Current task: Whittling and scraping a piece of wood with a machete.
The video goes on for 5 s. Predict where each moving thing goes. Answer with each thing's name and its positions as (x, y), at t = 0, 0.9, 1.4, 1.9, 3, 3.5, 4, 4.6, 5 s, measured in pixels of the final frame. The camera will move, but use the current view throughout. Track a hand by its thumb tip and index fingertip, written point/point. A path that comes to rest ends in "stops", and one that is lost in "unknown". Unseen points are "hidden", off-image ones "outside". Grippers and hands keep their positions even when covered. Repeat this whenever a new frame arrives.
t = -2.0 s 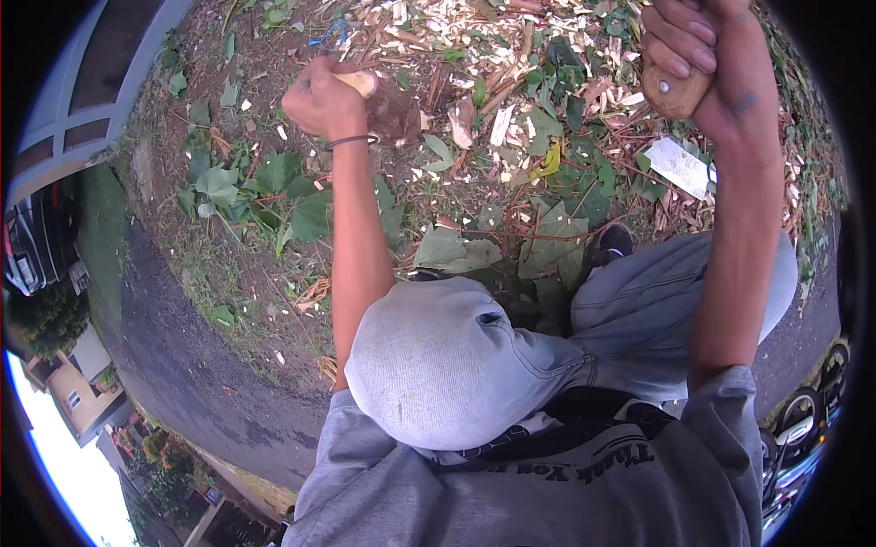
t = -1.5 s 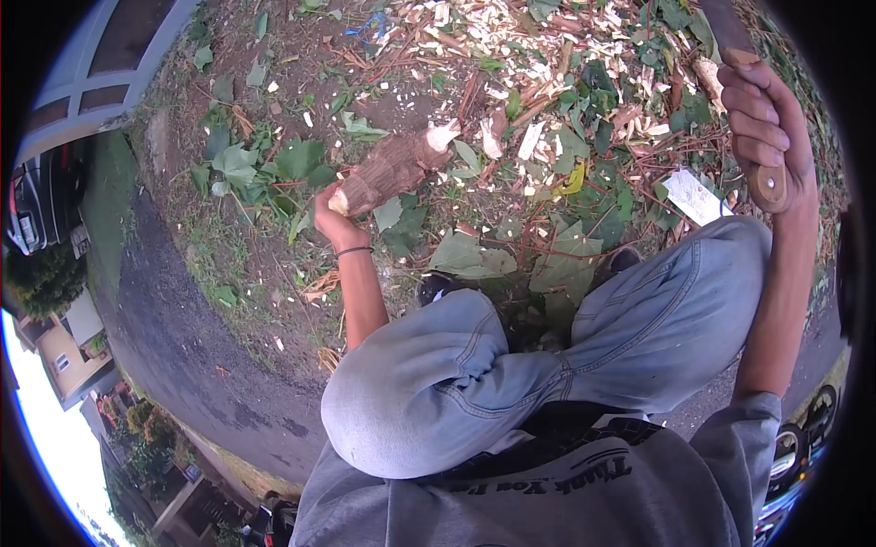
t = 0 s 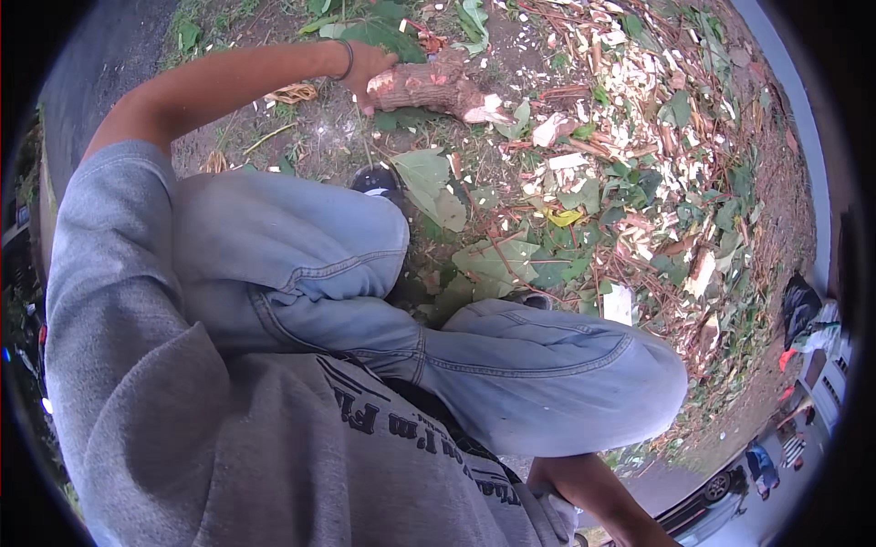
machete with wooden handle: hidden hidden hidden (700, 470) (524, 120) (583, 97) (788, 184) (693, 107) (617, 177)
short log with brown bark: (428, 90) (426, 90) (426, 85) (471, 63) (509, 57) (557, 56) (547, 34) (562, 54) (561, 50)
left hand: (363, 111)/(387, 62) (362, 113)/(378, 65) (365, 105)/(373, 65) (457, 58)/(451, 22) (499, 16)/(483, 18) (552, 6)/outside outside (550, 6)/(533, 4) outside

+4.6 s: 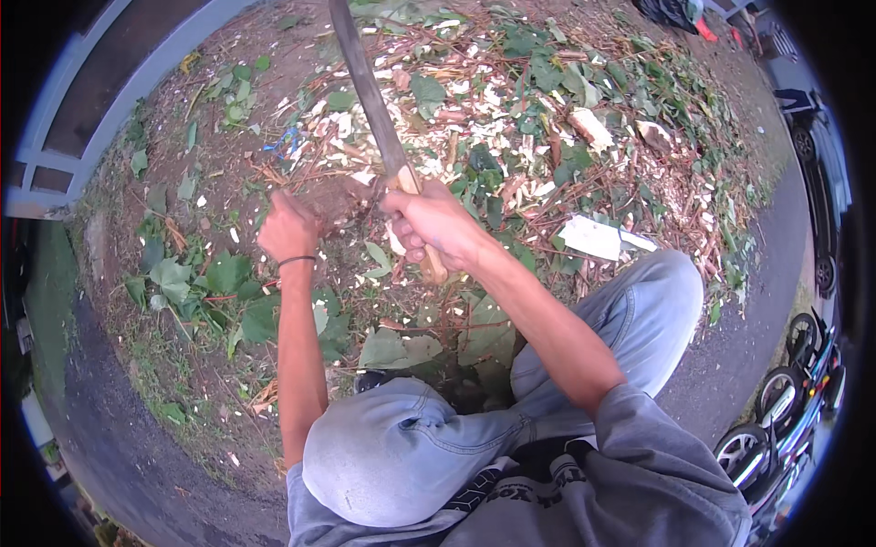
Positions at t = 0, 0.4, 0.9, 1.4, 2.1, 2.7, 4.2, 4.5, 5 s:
machete with wooden handle: (385, 137) (447, 206) outside (363, 257) (471, 137) (464, 138) stops
short log with brown bark: (328, 202) (330, 189) (314, 196) (311, 197) (315, 187) (303, 189) stops
left hand: (284, 195)/(280, 206) (267, 179)/(263, 183) (266, 169)/(263, 178) (263, 171)/(259, 179) (268, 163)/(258, 159) (266, 153)/(256, 158) stops
right hand: (380, 207)/(390, 211) (383, 252)/(387, 259) (377, 82)/(396, 100) (373, 303)/(380, 307) (507, 169)/(518, 167) stops

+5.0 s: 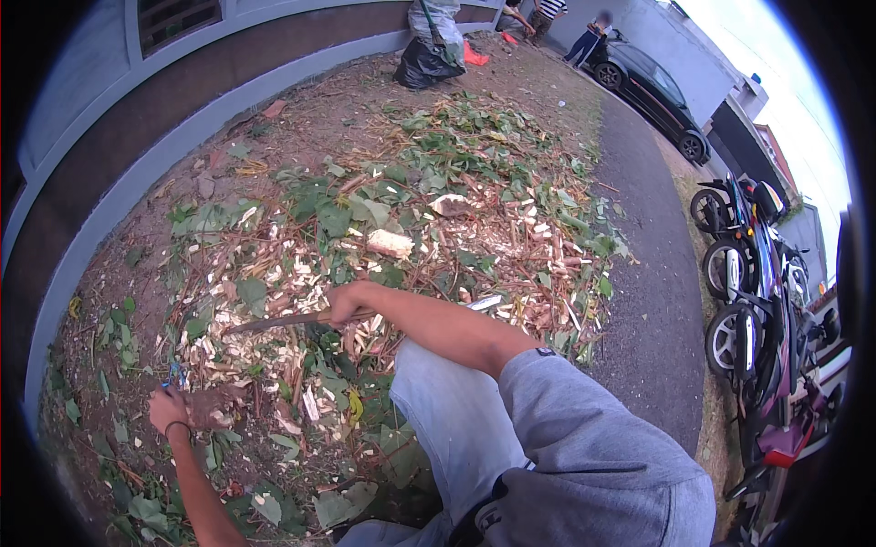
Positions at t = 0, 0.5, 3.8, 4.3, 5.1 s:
machete with wooden handle: (292, 320) (292, 321) (252, 435) (247, 371) (243, 421)
short log with brown bark: (207, 406) (207, 407) (222, 419) (220, 406) (219, 412)
left hand: (169, 389)/(163, 393) (169, 388)/(163, 393) (189, 413)/(190, 419) (183, 399)/(185, 407) (184, 408)/(182, 413)
right hand: (339, 326)/(345, 320) (341, 327)/(347, 323) (288, 473)/(288, 466) (261, 405)/(267, 404) (282, 458)/(288, 459)

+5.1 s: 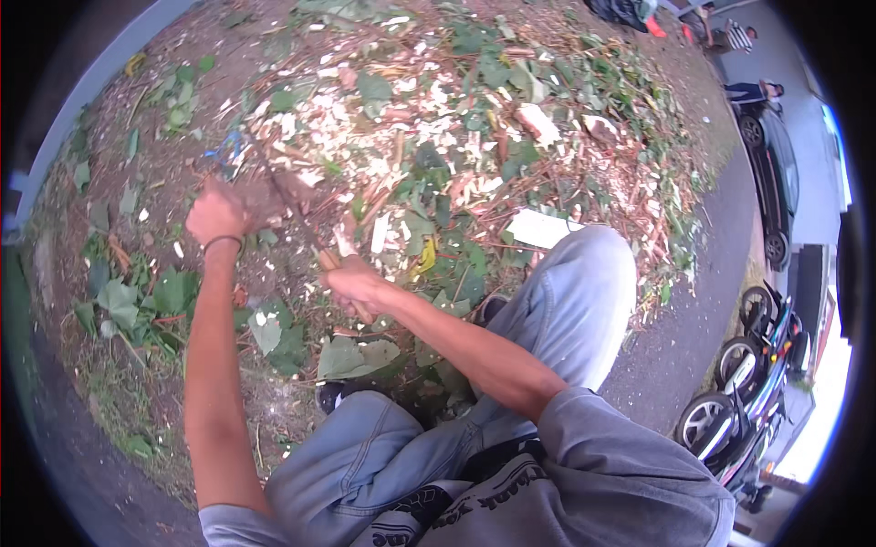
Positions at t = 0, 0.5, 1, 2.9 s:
machete with wooden handle: (298, 219) (332, 99) (288, 119) (842, 290)
short log with brown bark: (267, 200) (261, 198) (244, 214) hidden
left hand: (226, 180)/(219, 187) (212, 172)/(207, 181) (201, 195)/(196, 201) unknown
right hand: (324, 281)/(330, 284) (337, 210)/(336, 214) (277, 210)/(292, 219) unknown

